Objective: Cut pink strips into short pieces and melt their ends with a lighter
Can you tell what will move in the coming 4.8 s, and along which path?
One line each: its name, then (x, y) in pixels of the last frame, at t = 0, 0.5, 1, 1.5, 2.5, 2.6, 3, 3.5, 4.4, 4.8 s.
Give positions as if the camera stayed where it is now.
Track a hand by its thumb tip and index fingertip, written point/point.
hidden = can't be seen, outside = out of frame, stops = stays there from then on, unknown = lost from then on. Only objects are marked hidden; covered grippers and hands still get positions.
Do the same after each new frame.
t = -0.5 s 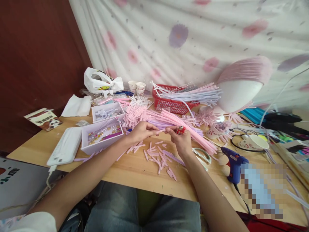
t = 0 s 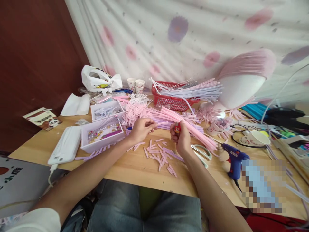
red lighter: (177, 130) (173, 131) (181, 129) (172, 131) (173, 131) (174, 131) (180, 129) (180, 129) (171, 133) (180, 129)
short pink strip: (156, 124) (162, 123) (163, 126) (160, 124) (161, 123) (161, 123) (163, 124) (163, 126) (162, 124) (162, 124)
right hand: (180, 119)/(173, 130) (174, 123)/(171, 133) (169, 124)/(167, 129) (174, 122)/(170, 134) (177, 121)/(169, 133) (177, 121)/(169, 131) (170, 124)/(168, 129) (171, 123)/(170, 131) (171, 126)/(167, 135) (169, 125)/(168, 129)

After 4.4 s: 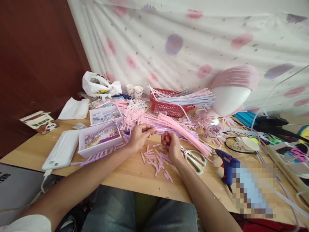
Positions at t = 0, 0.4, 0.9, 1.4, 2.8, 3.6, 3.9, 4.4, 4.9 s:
red lighter: (167, 138) (176, 135) (176, 135) (175, 135) (171, 136) (167, 138) (167, 138) (169, 138) (176, 135)
left hand: (158, 129)/(155, 130) (159, 129)/(156, 130) (159, 130)/(156, 131) (159, 131)/(156, 131) (163, 135)/(160, 137) (159, 131)/(157, 130) stops
right hand: (168, 131)/(164, 140) (165, 130)/(165, 135) (167, 129)/(167, 136) (165, 130)/(165, 135) (160, 132)/(159, 134) (166, 132)/(164, 140) (167, 132)/(164, 140) (170, 129)/(164, 137) (166, 130)/(166, 135)

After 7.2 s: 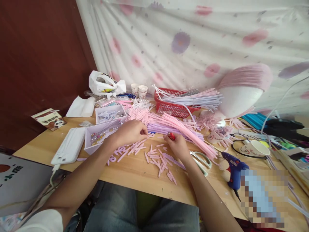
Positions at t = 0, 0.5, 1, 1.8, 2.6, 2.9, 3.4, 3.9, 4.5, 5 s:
red lighter: (172, 137) (170, 138) (170, 138) (182, 133) (174, 136) (174, 136) (183, 134) (181, 134) (176, 136) (179, 135)
left hand: (147, 135)/(147, 138) (141, 142)/(141, 146) (164, 135)/(163, 134) (165, 132)/(162, 131) (166, 131)/(162, 130) (167, 132)/(163, 130) (167, 131)/(163, 130) (166, 132)/(163, 131) (167, 131)/(163, 132) (168, 136)/(165, 132)
right hand: (165, 136)/(171, 143) (163, 138)/(168, 144) (163, 140)/(171, 146) (172, 128)/(172, 134) (174, 132)/(171, 138) (174, 130)/(172, 139) (173, 128)/(172, 132) (172, 129)/(173, 135) (167, 131)/(165, 136) (169, 130)/(168, 136)

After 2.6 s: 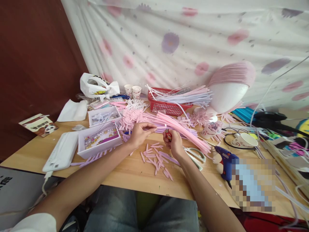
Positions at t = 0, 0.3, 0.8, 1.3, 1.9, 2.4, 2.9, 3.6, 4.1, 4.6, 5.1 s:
red lighter: (168, 135) (168, 134) (176, 132) (175, 132) (170, 134) (173, 133) (175, 132) (168, 135) (168, 136) (178, 133) (176, 132)
right hand: (168, 131)/(166, 137) (168, 128)/(167, 137) (167, 127)/(167, 130) (166, 127)/(167, 133) (161, 130)/(160, 135) (163, 129)/(163, 134) (166, 128)/(166, 134) (169, 131)/(165, 138) (168, 130)/(166, 138) (168, 128)/(167, 127) (168, 128)/(168, 133)

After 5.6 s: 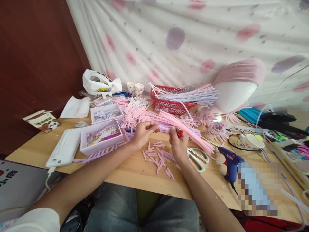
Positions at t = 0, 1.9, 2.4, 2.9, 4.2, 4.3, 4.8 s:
red lighter: (179, 133) (181, 129) (173, 132) (174, 132) (173, 132) (175, 131) (179, 131)
short pink strip: (163, 127) (143, 131) hidden hidden hidden hidden hidden
left hand: (162, 126)/(159, 129) (139, 136)/(138, 138) (151, 128)/(147, 133) (140, 140)/(138, 142) (161, 124)/(156, 125) (161, 125)/(156, 126) (165, 131)/(163, 129)
right hand: (173, 126)/(173, 136) (175, 123)/(174, 131) (165, 130)/(166, 136) (167, 130)/(171, 138) (162, 130)/(162, 135) (164, 129)/(165, 135) (166, 128)/(166, 128)

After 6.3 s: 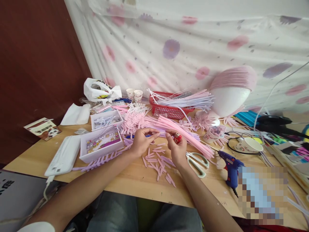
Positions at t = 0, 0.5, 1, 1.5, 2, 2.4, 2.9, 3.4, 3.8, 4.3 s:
red lighter: (177, 138) (177, 138) (177, 138) (176, 137) (175, 139) (179, 137) (169, 140) (170, 140) (179, 137) (178, 137)
right hand: (167, 133)/(166, 135) (166, 133)/(166, 135) (166, 133)/(166, 136) (166, 133)/(166, 139) (162, 135)/(163, 135) (167, 131)/(167, 136) (169, 134)/(168, 143) (171, 131)/(168, 143) (168, 132)/(168, 134) (168, 132)/(168, 136)

